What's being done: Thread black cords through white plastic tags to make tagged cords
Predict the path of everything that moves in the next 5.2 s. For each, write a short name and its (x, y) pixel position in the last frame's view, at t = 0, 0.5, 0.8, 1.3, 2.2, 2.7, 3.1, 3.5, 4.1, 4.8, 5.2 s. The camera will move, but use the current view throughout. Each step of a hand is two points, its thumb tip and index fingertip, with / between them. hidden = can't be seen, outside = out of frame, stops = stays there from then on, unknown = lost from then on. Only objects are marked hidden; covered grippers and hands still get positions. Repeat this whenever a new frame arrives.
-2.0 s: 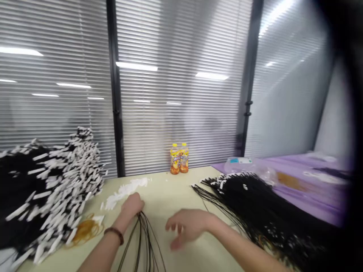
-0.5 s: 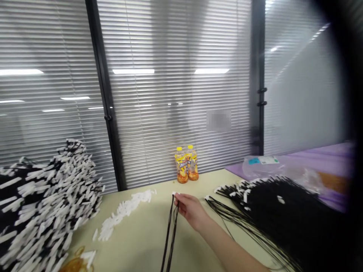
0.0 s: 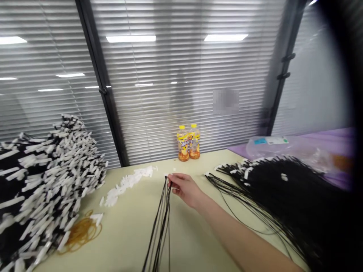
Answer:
bundle of black cords: (162, 225) (171, 216) (167, 215) (162, 216) (152, 228) (141, 259) (148, 261) (145, 247) (141, 217) (138, 220) (137, 208)
white plastic tag: hidden hidden hidden hidden hidden hidden hidden hidden (152, 175) (141, 194) (142, 196)
right hand: (170, 178)/(168, 181) (182, 171)/(180, 171) (182, 177)/(182, 181) (167, 181)/(164, 182) (158, 243)/(147, 249) outside unknown

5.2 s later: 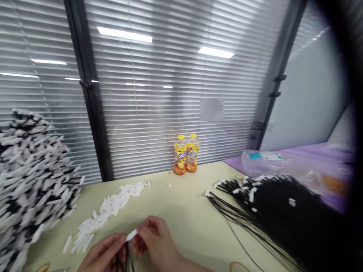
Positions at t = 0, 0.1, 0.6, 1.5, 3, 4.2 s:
bundle of black cords: (125, 258) (126, 255) (127, 257) (127, 259) outside (127, 265)
right hand: (139, 222)/(143, 228) (139, 224)/(142, 228) (139, 226)/(143, 228) (139, 228)/(143, 228) (139, 233)/(140, 238) (140, 232)/(143, 231)

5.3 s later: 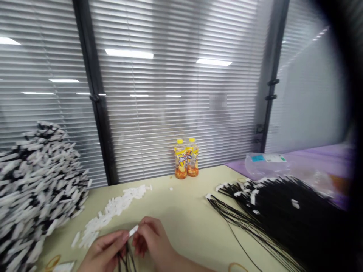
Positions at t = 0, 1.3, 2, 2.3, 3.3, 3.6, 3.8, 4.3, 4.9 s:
bundle of black cords: (126, 257) outside outside outside outside outside outside outside outside
white plastic tag: (133, 230) (124, 227) (129, 223) (130, 220) (139, 238) (137, 241) (139, 240) (140, 244) (140, 250)
left hand: (129, 233)/(134, 231) (122, 228)/(125, 234) (126, 225)/(129, 228) (127, 224)/(129, 226) (135, 243)/(136, 245) (132, 243)/(135, 248) (133, 243)/(135, 250) (133, 247)/(137, 253) (135, 252)/(134, 265)
right hand: (142, 228)/(140, 235) (117, 248)/(122, 249) outside/(136, 254) unknown

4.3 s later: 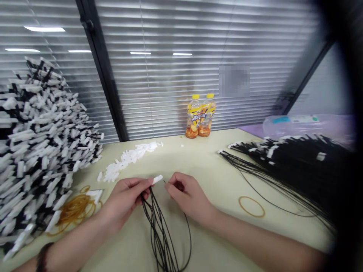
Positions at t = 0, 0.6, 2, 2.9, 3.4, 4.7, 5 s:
bundle of black cords: (161, 229) (161, 236) (154, 228) (148, 238) (152, 239) (148, 245) (148, 243)
white plastic tag: (158, 179) (159, 184) (156, 183) (162, 198) (157, 190) (151, 183) (151, 181)
left hand: (153, 181)/(155, 186) (154, 184)/(154, 193) (151, 183)/(154, 192) (157, 195)/(152, 207) (154, 188)/(154, 196) (148, 183)/(148, 188) (148, 181)/(148, 188)
right hand: (170, 185)/(172, 191) (172, 191)/(170, 195) (169, 191)/(167, 194) (172, 177)/(166, 170) (158, 201)/(162, 215) (205, 134)/(196, 131) (218, 120)/(213, 123)

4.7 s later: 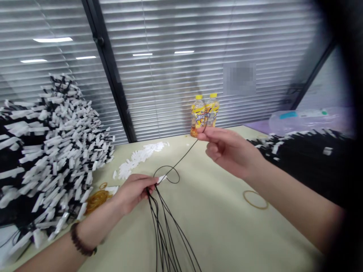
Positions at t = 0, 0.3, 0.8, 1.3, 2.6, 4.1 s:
white plastic tag: (162, 179) (161, 178) (161, 178) (160, 176) (161, 176) (170, 185)
left hand: (159, 179)/(159, 184) (159, 178)/(159, 184) (159, 178)/(158, 183) (157, 176)/(157, 182) (157, 177)/(158, 183) (166, 186)/(165, 196)
right hand: (208, 134)/(201, 132) (220, 121)/(216, 124) (201, 156)/(200, 161) (184, 193)/(187, 199) (183, 192)/(185, 200) (180, 192)/(178, 197)

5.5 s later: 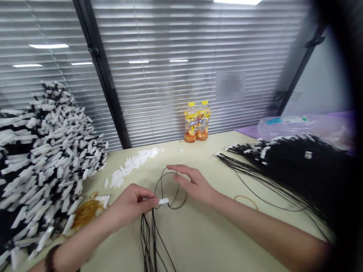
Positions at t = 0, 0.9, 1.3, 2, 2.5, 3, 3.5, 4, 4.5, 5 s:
bundle of black cords: (151, 237) (158, 236) (157, 236) (152, 225) (153, 221) (154, 216) (155, 218) (154, 219) stops
white plastic tag: (163, 201) (159, 188) (156, 185) (151, 180) (152, 180) (151, 177) (152, 178) (152, 178) (152, 180) (155, 184)
left hand: (160, 200)/(159, 210) (156, 190)/(156, 198) (152, 187)/(153, 194) (149, 180)/(151, 186) (149, 180)/(151, 187) (148, 179)/(150, 185) (148, 180)/(150, 186) (148, 180)/(151, 187) (148, 182)/(150, 188) (151, 187)/(154, 191)
right hand: (177, 177)/(169, 169) (163, 207)/(163, 214) (167, 207)/(161, 200) (214, 131)/(208, 133) (170, 196)/(179, 205) (172, 195)/(179, 204) (172, 195)/(181, 205) (170, 196)/(180, 206) (171, 195)/(179, 207) (172, 195)/(172, 199)

